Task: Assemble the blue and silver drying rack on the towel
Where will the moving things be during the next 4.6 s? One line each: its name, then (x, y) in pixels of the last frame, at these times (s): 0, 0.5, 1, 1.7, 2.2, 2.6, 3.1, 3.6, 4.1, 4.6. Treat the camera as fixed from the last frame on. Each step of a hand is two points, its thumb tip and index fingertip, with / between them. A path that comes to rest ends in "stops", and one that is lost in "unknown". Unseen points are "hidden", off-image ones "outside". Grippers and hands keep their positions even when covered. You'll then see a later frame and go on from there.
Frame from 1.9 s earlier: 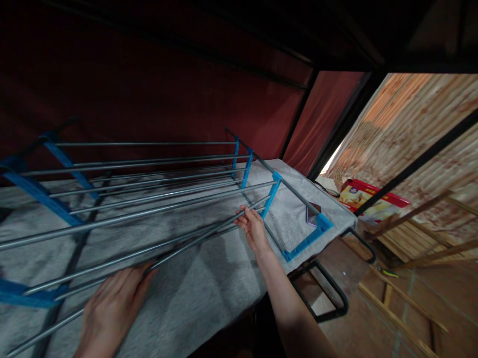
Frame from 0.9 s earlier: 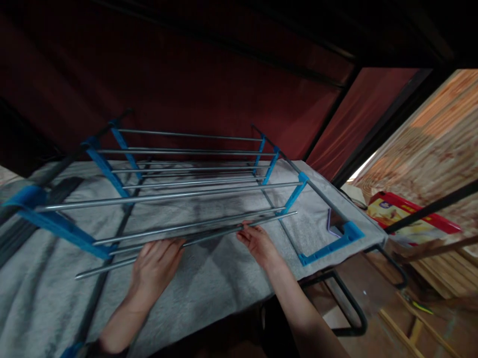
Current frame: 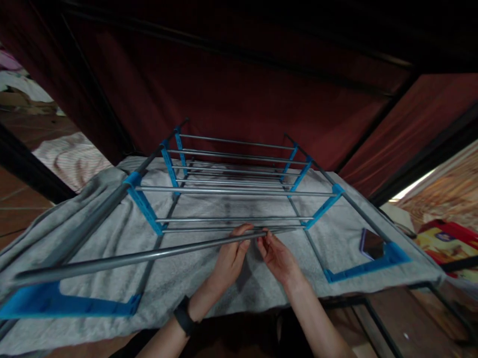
silver metal rod: (220, 242) (258, 193) (243, 233) (241, 230) (235, 228) (199, 212) (246, 212) (255, 231) (253, 230) (240, 230)
left hand: (246, 242)/(253, 227) (236, 225)/(236, 213) (241, 239)/(241, 233) (237, 243)/(242, 238) (242, 232)/(243, 226) (208, 215)/(210, 207) (224, 240)/(228, 219) (259, 234)/(260, 226) (251, 233)/(253, 228) (239, 232)/(239, 229)
right hand: (266, 233)/(266, 231) (272, 234)/(264, 234) (272, 231)/(266, 227) (286, 224)/(284, 227) (280, 227)/(281, 227) (268, 239)/(259, 240) (280, 227)/(277, 224) (292, 221)/(292, 220) (303, 217)/(302, 217) (305, 214)/(306, 220)

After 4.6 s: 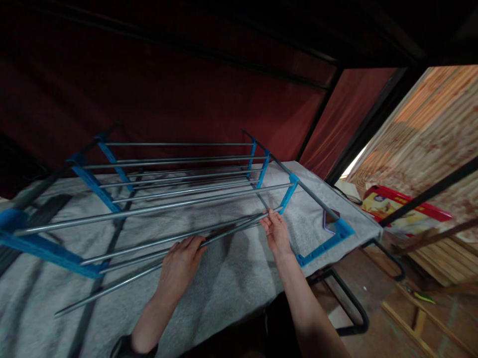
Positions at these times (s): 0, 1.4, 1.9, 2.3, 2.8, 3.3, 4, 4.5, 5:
silver metal rod: (203, 245) (205, 237) (200, 237) (197, 236) (197, 232) (196, 235) (193, 232) (190, 230) (198, 229)
left hand: (204, 247)/(204, 243) (192, 248)/(190, 241) (189, 246)/(191, 240) (185, 244)/(190, 237) (184, 242)/(191, 233) (185, 243)/(192, 233) (179, 242)/(187, 230) (175, 242)/(184, 231) (175, 244)/(179, 233)
right hand: (270, 210)/(272, 215) (275, 200)/(275, 205) (275, 201)/(275, 203) (276, 203)/(275, 203) (272, 205)/(273, 205) (246, 217)/(247, 215) (230, 221)/(230, 221) (231, 217)/(230, 217) (245, 208)/(242, 209)

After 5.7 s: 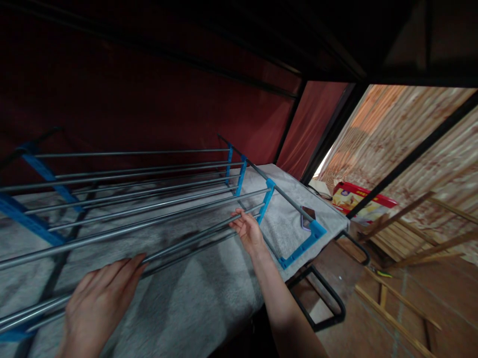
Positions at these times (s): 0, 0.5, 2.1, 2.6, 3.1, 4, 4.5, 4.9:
silver metal rod: (176, 246) (174, 247) (168, 248) (169, 248) (168, 250) (176, 273) (192, 270) (198, 268)
right hand: (242, 212)/(239, 211) (247, 211)/(244, 210) (255, 207)/(253, 207) (255, 206)/(253, 208) (254, 209)/(253, 208) (260, 229)/(263, 225) (267, 233)/(268, 225) (268, 231)/(269, 225)

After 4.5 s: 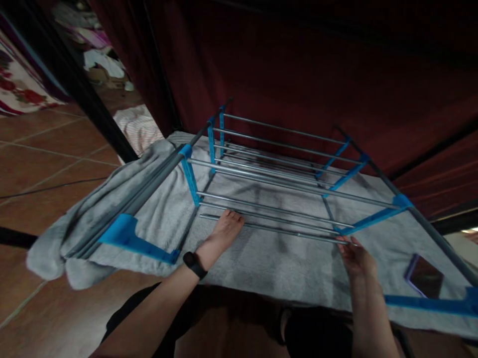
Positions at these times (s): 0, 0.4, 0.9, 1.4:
left hand: (237, 225)/(240, 226) (240, 229)/(244, 225) (240, 232)/(246, 224) (215, 222)/(218, 220)

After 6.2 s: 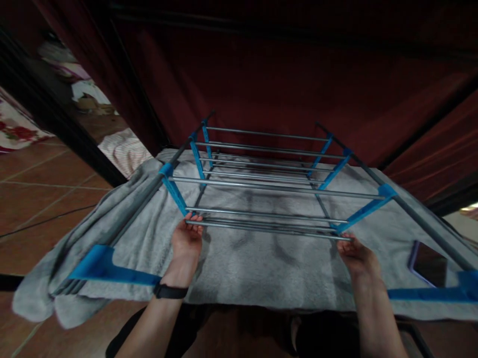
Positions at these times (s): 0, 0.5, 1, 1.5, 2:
left hand: (190, 222)/(190, 215) (187, 220)/(187, 219) (183, 217)/(184, 214) (175, 215)/(181, 212) (186, 211)/(186, 212)

